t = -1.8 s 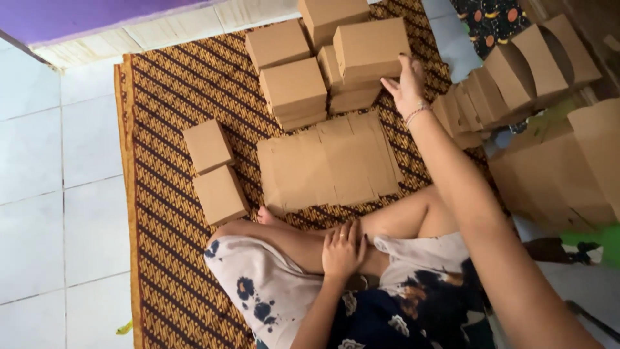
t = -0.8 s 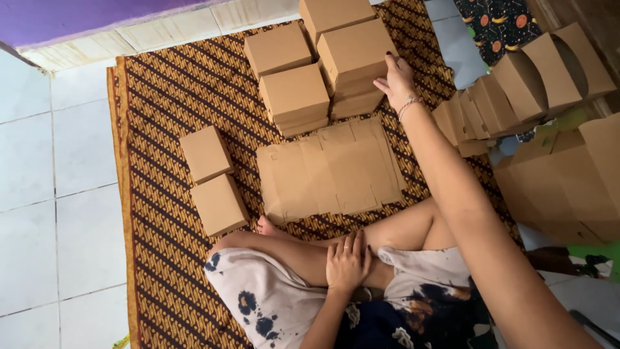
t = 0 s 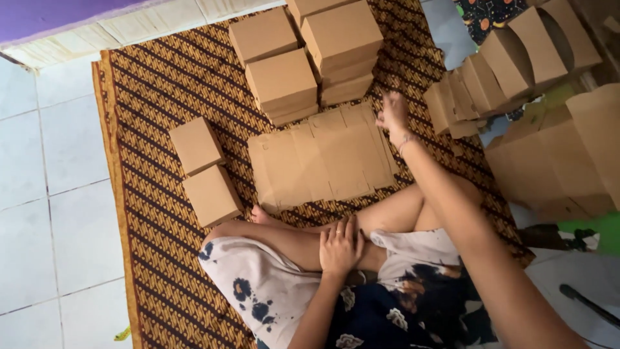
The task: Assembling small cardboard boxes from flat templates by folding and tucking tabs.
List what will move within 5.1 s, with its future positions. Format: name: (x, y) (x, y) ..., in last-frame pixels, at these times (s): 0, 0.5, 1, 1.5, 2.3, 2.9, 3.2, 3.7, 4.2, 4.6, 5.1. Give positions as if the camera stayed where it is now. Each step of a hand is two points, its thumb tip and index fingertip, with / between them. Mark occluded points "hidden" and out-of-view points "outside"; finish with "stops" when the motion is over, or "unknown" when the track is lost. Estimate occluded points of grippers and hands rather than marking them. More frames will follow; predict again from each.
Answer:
brown cardboard box template: (321, 158) (321, 158) (317, 156) (317, 157) (344, 166) (383, 158) (420, 165) (344, 179) (344, 202) (367, 210) (378, 199)
left hand: (359, 232)/(352, 216) (359, 232)/(352, 216) (358, 234)/(353, 218) (357, 234)/(354, 218) (453, 225)/(440, 206) (419, 173)/(409, 156) (411, 240)/(408, 221) (354, 181)/(300, 144) (328, 201)/(325, 159) (331, 221)/(355, 195) (339, 212)/(359, 200)
right hand: (384, 93)/(388, 95) (372, 168)/(379, 166) (370, 170)/(378, 164) (363, 167)/(371, 163) (371, 170)/(386, 176) (407, 174)/(422, 194) (440, 175)/(463, 202) (366, 225)/(368, 223) (374, 231)/(370, 225) (424, 161)/(431, 126) (405, 160)/(401, 159)

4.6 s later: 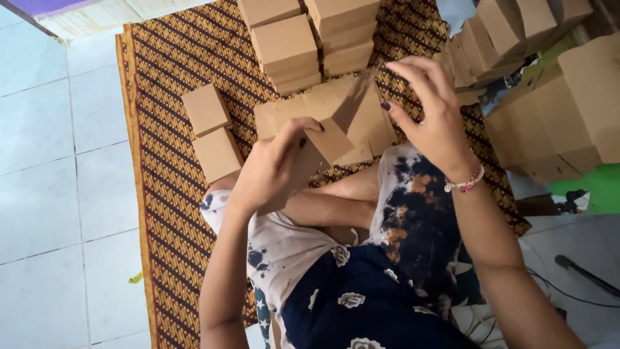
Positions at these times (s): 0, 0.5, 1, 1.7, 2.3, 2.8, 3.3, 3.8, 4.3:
brown cardboard box template: (327, 141) (339, 132) (324, 116) (312, 101) (304, 109) (302, 112) (300, 113) (297, 116) (297, 119)
left hand: (296, 152)/(316, 126) (306, 146)/(321, 132) (325, 129)/(314, 130) (330, 127)/(335, 116) (335, 131)/(334, 115) (335, 131)/(330, 115) (332, 130)/(322, 116) (332, 131)/(324, 115) (332, 136)/(320, 116)
right hand: (389, 103)/(390, 62) (376, 105)/(371, 104) (370, 101)/(364, 104) (373, 88)/(373, 93) (350, 105)/(352, 106) (346, 107)/(349, 112) (340, 112)/(341, 112) (338, 112)/(341, 115) (333, 119)/(333, 119)

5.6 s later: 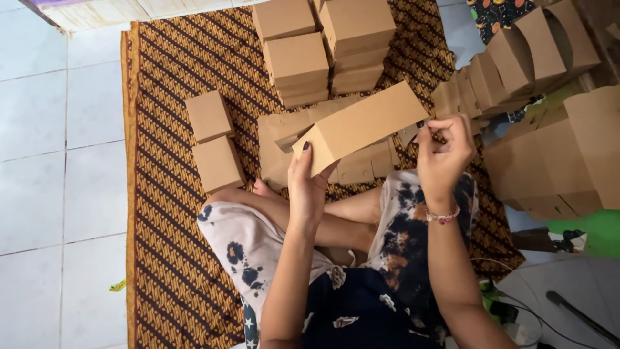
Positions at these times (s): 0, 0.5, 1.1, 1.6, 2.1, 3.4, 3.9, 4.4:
brown cardboard box template: (356, 131) (354, 141) (315, 133) (312, 132) (325, 133) (309, 135) stops
left hand: (304, 149)/(313, 136) (334, 167)/(332, 153) (348, 183)/(340, 168) (351, 174)/(341, 168) (354, 144)/(349, 141) (332, 130)/(342, 126) (336, 134)/(344, 124) (338, 137)/(346, 127)
right hand: (430, 122)/(429, 125) (418, 134)/(420, 129) (357, 187)/(359, 164) (367, 161)/(368, 167) (369, 123)/(369, 128) (362, 125)/(363, 122) (360, 120)/(363, 118) (364, 124)/(367, 124)

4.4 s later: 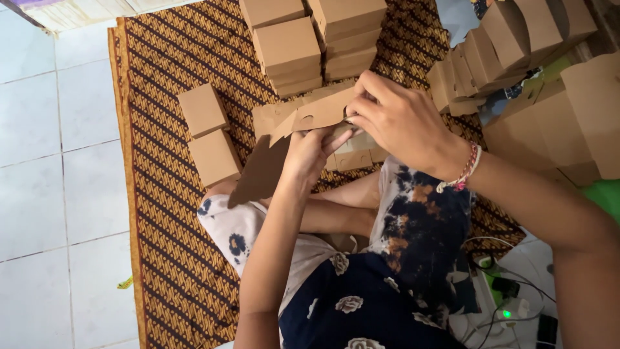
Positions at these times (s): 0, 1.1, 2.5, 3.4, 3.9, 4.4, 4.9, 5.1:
brown cardboard box template: (302, 126) (297, 126) (296, 125) (314, 136) (353, 155) (353, 140) (344, 131) (330, 111)
left hand: (331, 126)/(338, 115) (352, 134)/(332, 112) (337, 134)/(342, 129) (362, 135)/(367, 119) (332, 121)/(350, 120) (303, 111)/(334, 120) (308, 122)/(316, 117) (312, 118)/(312, 104)
right hand: (354, 110)/(358, 110) (356, 114)/(365, 112) (365, 107)/(373, 112) (353, 130)/(349, 123) (372, 108)/(372, 109) (377, 108)/(375, 113) (379, 102)/(376, 108) (378, 95)/(380, 96)

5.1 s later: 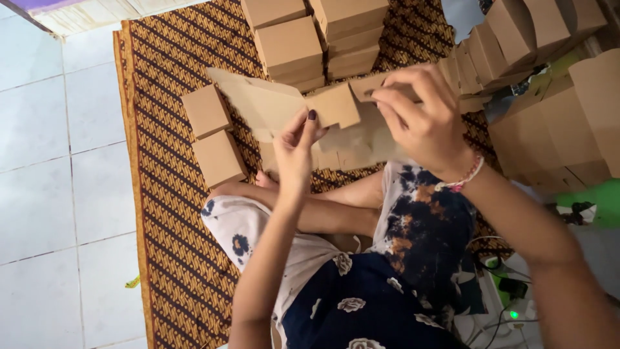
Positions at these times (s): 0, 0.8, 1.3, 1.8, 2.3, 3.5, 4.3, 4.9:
brown cardboard box template: (329, 111) (314, 147) (308, 148) (305, 147) (302, 146) (297, 127) (315, 122) (332, 109)
left hand: (312, 119)/(312, 105) (336, 143)/(332, 128) (294, 168)/(295, 154) (283, 174)/(285, 158) (323, 151)/(324, 133) (276, 122)/(265, 119) (257, 141)/(273, 129) (313, 153)/(316, 146)
right hand: (377, 94)/(379, 96) (356, 103)/(357, 103) (350, 106)/(351, 107) (343, 105)/(344, 107) (340, 112)/(342, 113) (361, 129)/(348, 121) (382, 97)/(389, 68) (378, 75)/(382, 73)

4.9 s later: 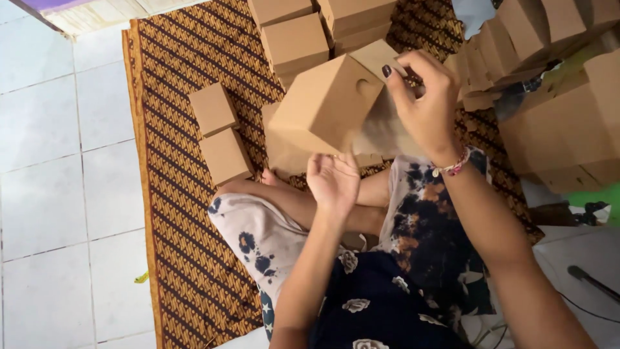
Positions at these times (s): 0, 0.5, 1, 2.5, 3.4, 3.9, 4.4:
brown cardboard box template: (339, 107) (344, 101) (346, 108) (341, 113) (350, 117) stops
left hand: (319, 151)/(322, 144) (322, 135)/(331, 126) (301, 128)/(314, 123) (325, 119)/(332, 118) (366, 131)/(356, 114) (348, 128)/(351, 120) (347, 125)/(349, 120)
right hand: (386, 73)/(390, 70) (393, 82)/(392, 72) (395, 85)/(386, 74) (363, 99)/(365, 99) (366, 97)/(367, 100) (367, 102)/(369, 103) (365, 103)/(367, 104)

